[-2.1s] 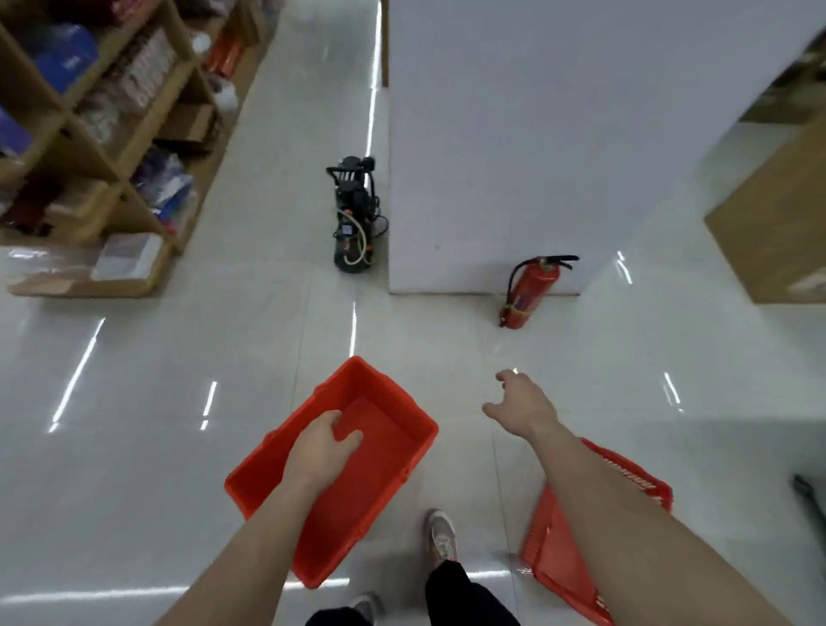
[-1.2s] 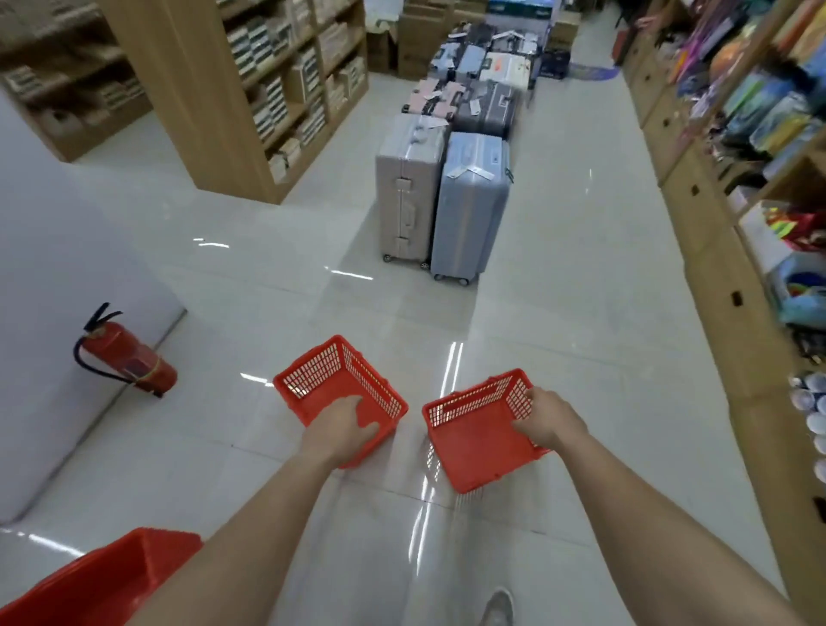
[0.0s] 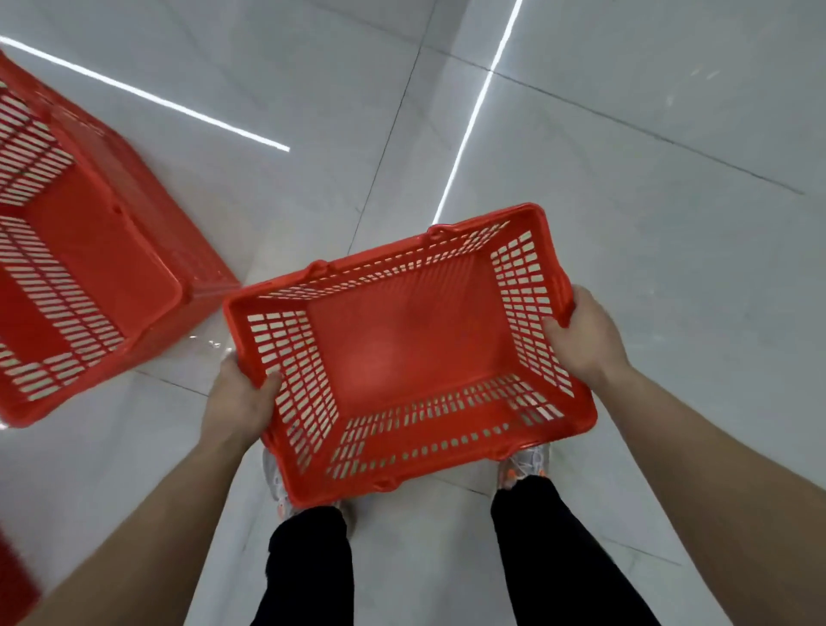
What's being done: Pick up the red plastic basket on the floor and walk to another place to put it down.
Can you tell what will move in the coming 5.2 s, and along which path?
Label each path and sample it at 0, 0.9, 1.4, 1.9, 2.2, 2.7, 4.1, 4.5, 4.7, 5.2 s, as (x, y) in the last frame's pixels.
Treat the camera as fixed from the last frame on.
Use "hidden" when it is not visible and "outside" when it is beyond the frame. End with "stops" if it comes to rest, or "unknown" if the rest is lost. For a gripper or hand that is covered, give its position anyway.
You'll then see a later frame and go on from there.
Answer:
red plastic basket: (410, 351) hidden hidden hidden hidden outside hidden hidden hidden hidden
red plastic basket: (84, 252) (84, 252) (84, 252) (84, 252) (84, 252) (84, 252) (84, 252) (75, 240) (62, 247) outside

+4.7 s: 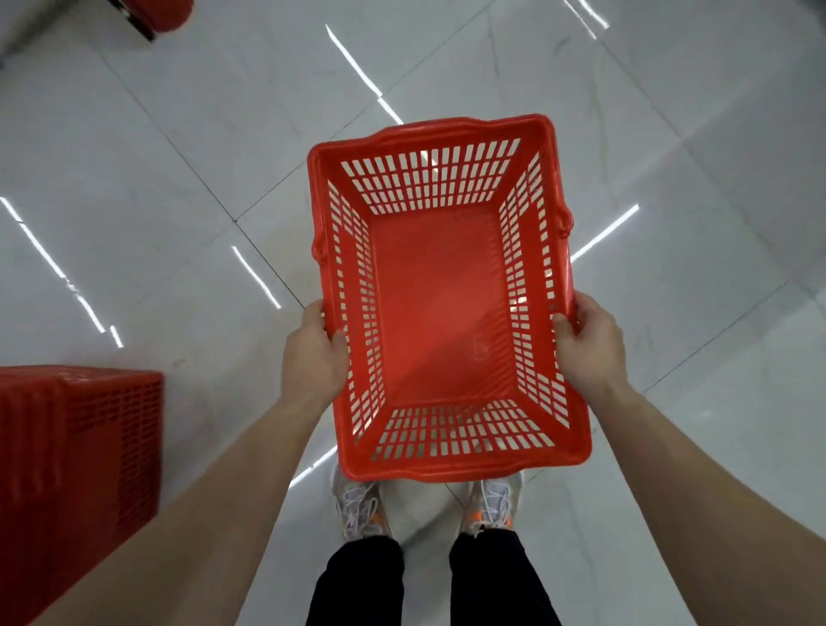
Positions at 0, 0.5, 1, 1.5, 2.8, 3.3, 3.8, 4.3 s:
red plastic basket: (447, 299) (191, 349) hidden outside hidden hidden hidden hidden
stack of red plastic baskets: (71, 471) (71, 471) (71, 471) (71, 471) (71, 471) outside outside outside

